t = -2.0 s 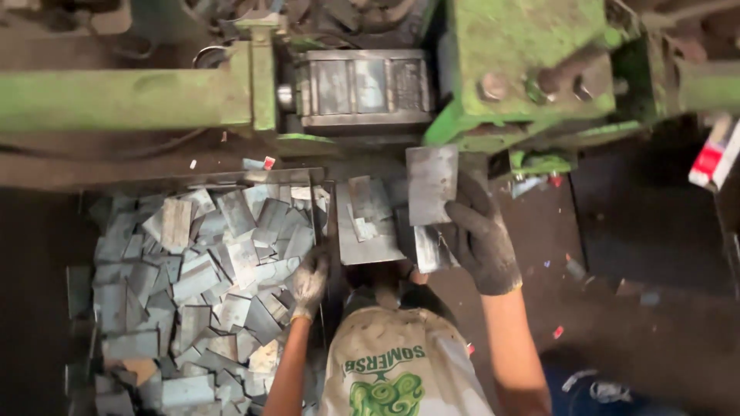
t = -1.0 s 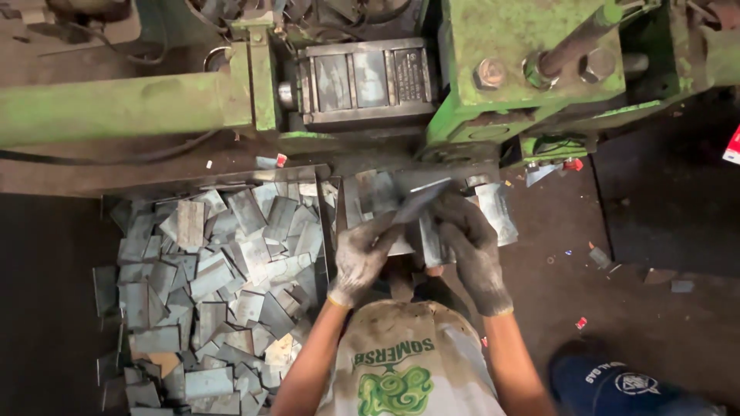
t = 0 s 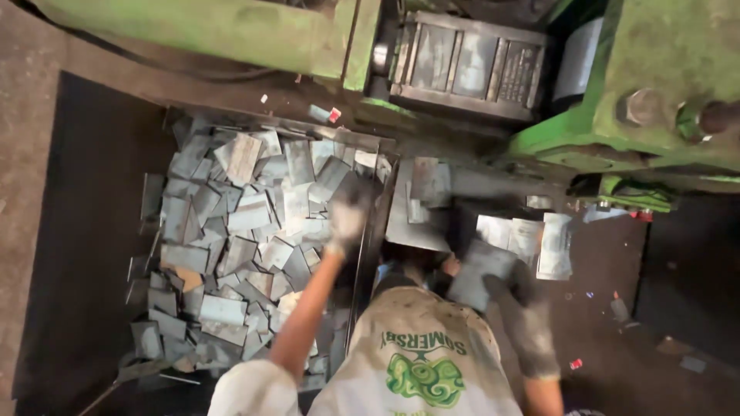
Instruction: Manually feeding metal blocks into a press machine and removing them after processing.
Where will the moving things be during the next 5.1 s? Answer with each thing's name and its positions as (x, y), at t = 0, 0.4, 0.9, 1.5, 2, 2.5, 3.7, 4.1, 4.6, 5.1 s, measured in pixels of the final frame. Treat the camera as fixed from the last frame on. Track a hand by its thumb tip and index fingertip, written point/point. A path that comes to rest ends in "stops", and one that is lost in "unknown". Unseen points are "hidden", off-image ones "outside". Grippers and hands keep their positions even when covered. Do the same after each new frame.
gray metal plate: (480, 275) (540, 336) (521, 282) (465, 292) (488, 301) (484, 284) (489, 85) (504, 61) (511, 72) (511, 72)
bunch of metal plates: hidden (312, 172) (437, 246) (454, 279) (482, 292) (473, 278) (358, 196) (334, 235) (348, 261) (402, 316)
left hand: (372, 215)/(378, 204) (350, 193)/(362, 188) (413, 207)/(452, 206) (468, 245)/(495, 249) (490, 320)/(510, 268) (477, 328)/(487, 248) (359, 191)/(370, 178) (332, 244)/(332, 228) (344, 254)/(350, 241) (375, 312)/(396, 293)
right hand: (489, 282)/(496, 280) (548, 338)/(549, 320) (513, 291)/(528, 253) (456, 333)/(471, 279) (470, 340)/(489, 296) (476, 337)/(501, 295) (477, 109)/(494, 80) (466, 64)/(509, 50) (608, 228)/(600, 222) (625, 188)/(620, 188)

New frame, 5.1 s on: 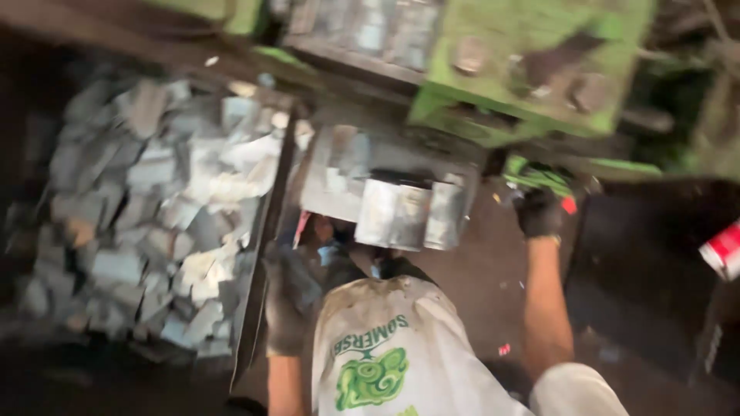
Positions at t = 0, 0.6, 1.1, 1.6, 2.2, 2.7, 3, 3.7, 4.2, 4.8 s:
bunch of metal plates: (296, 277) (251, 278) (200, 283) (193, 268) (206, 304) (171, 280) (193, 233) (339, 244) (404, 224) (449, 231)
left hand: (268, 270)/(293, 253) (220, 266)/(249, 253) (166, 281)/(193, 256) (186, 272)/(200, 256) (196, 304)/(214, 293) (151, 274)/(167, 251) (157, 247)/(178, 219) (372, 250)/(358, 222) (383, 231)/(414, 207) (445, 238)/(453, 208)
right hand: (546, 186)/(542, 185) (343, 261)/(348, 256) (245, 198)/(241, 191) (170, 179)/(180, 162) (180, 177)/(187, 136) (163, 196)/(185, 185) (168, 228)/(160, 203) (410, 211)/(415, 183) (410, 263)/(417, 227) (470, 258)/(484, 225)

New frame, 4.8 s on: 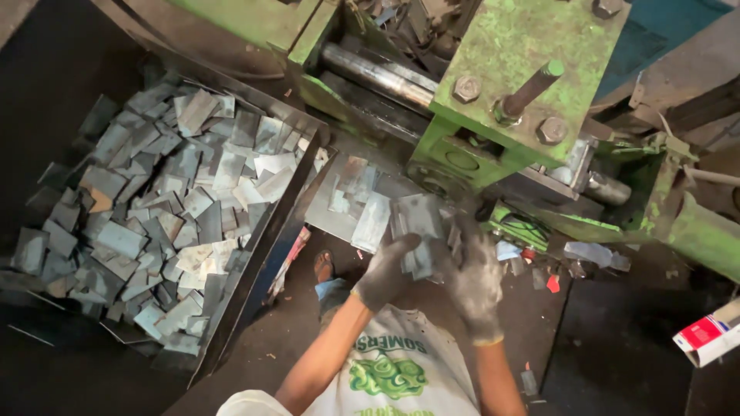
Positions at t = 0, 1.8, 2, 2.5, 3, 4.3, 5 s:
gray metal plate: hidden (570, 194) (454, 232) (462, 246) hidden hidden hidden
bunch of metal plates: (419, 231) (286, 257) (292, 249) (450, 223) (301, 246) (397, 197) (338, 211)
blue-gray metal plate: (588, 117) (588, 117) (588, 117) (588, 117) (588, 117) (565, 163) hidden
bluish metal plate: hidden hidden hidden hidden (592, 177) (581, 161) (581, 161)
left hand: (413, 234)/(426, 214) (269, 237)/(292, 231) (283, 233)/(300, 224) (453, 223)/(452, 203) (302, 235)/(315, 231) (406, 202)/(405, 192) (343, 209)/(343, 203)
right hand: (430, 243)/(445, 218) (576, 206)/(572, 199) (472, 238)/(470, 237) (468, 262)/(472, 251) (557, 176)/(578, 173) (530, 216)/(541, 209) (526, 149)/(540, 148)

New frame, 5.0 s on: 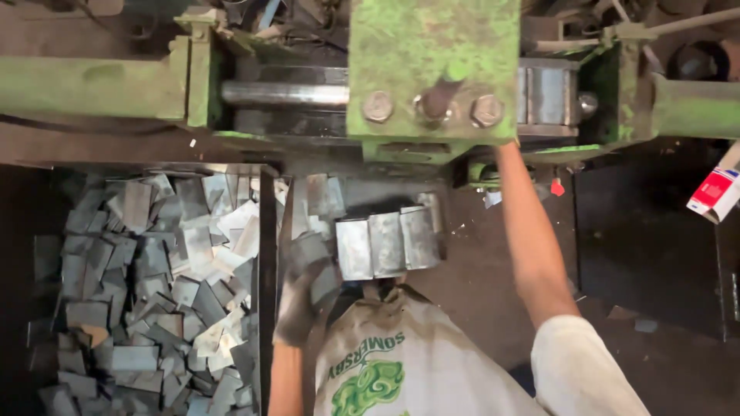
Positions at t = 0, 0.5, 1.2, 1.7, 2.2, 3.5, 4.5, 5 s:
bunch of metal plates: (314, 266) (332, 266) (376, 257) (281, 324) (291, 296) (338, 252) (304, 326) (316, 287)
light gray metal plate: hidden hidden (497, 193) (468, 97) (471, 97) hidden hidden hidden
left hand: (317, 265)/(316, 251) (334, 267)/(338, 249) (371, 254)/(377, 228) (277, 323)/(276, 301) (293, 278)/(278, 263) (303, 267)/(298, 255) (263, 322)/(289, 311) (293, 276)/(307, 253)
right hand: (487, 96)/(502, 86) (369, 247)/(379, 231) (488, 209)/(501, 192) (455, 138)/(453, 114) (434, 213)/(432, 200) (381, 323)/(379, 290) (496, 204)/(496, 194) (374, 243)/(379, 222)

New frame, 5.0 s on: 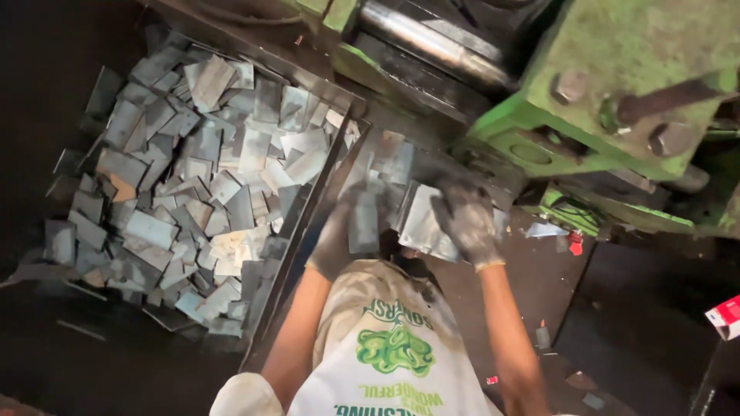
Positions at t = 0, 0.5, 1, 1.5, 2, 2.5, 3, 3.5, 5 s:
bunch of metal plates: (365, 222) (385, 193) (375, 192) (378, 190) (349, 149) (312, 151) (308, 176) hidden hidden
light gray metal plate: hidden hidden hidden hidden hidden (481, 67) (421, 140) hidden hidden
gray metal plate: hidden hidden hidden hidden hidden hidden hidden (374, 86) (409, 6)
left hand: (350, 203)/(368, 187) (393, 224)/(392, 201) (370, 169)/(388, 161) (264, 109)/(250, 108) (318, 163)/(324, 161) (288, 119)/(331, 135) (298, 148)/(323, 164) (372, 72)/(385, 76) (411, 36)/(414, 22)
right hand: (438, 203)/(447, 186) (440, 202)/(443, 184) (383, 191)/(402, 174) (371, 192)/(374, 183) (346, 139)/(350, 136) (446, 61)/(473, 48) (438, 143)/(447, 121) (387, 206)/(439, 194) (440, 217)/(475, 208)

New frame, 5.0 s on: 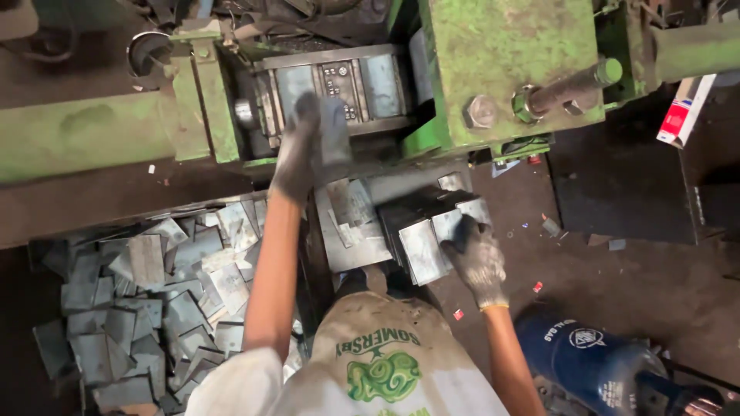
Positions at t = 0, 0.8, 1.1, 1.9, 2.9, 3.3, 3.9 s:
bluish metal plate: (383, 86) (369, 86) (461, 203) hidden hidden hidden hidden
blue-gray metal plate: (332, 129) (345, 92) stops
gray metal plate: hidden (309, 286) (313, 264) (383, 81) (397, 93) (397, 93) hidden
left hand: (320, 120)/(312, 100) (299, 264)/(308, 266) (296, 250)/(311, 242) (314, 157)/(326, 147) (359, 280)/(359, 266) (373, 279)/(364, 262) (225, 273)/(210, 265)
right hand: (445, 246)/(469, 217) (378, 116)/(372, 82) (478, 206)/(464, 184) (367, 135)/(377, 110) (524, 164)/(527, 158) (547, 185)/(555, 169) (362, 278)/(361, 264)

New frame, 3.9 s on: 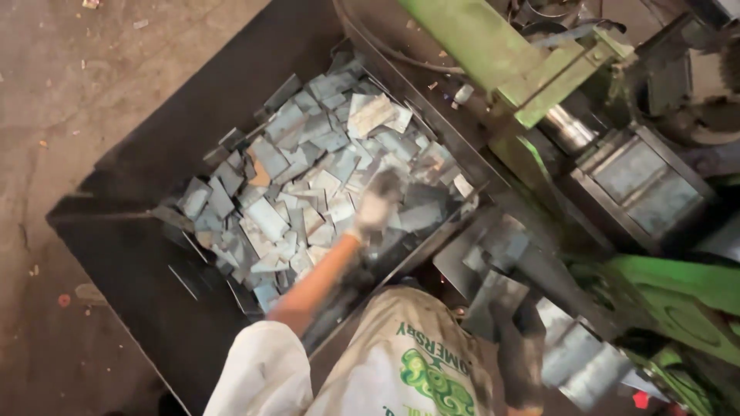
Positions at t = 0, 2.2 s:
handful of gray metal plates: (495, 305) (511, 279)
dark metal plate: (387, 185) (441, 227)
left hand: (400, 192)/(398, 178) (427, 210)/(461, 216)
right hand: (497, 307)/(500, 298) (518, 285)/(541, 260)

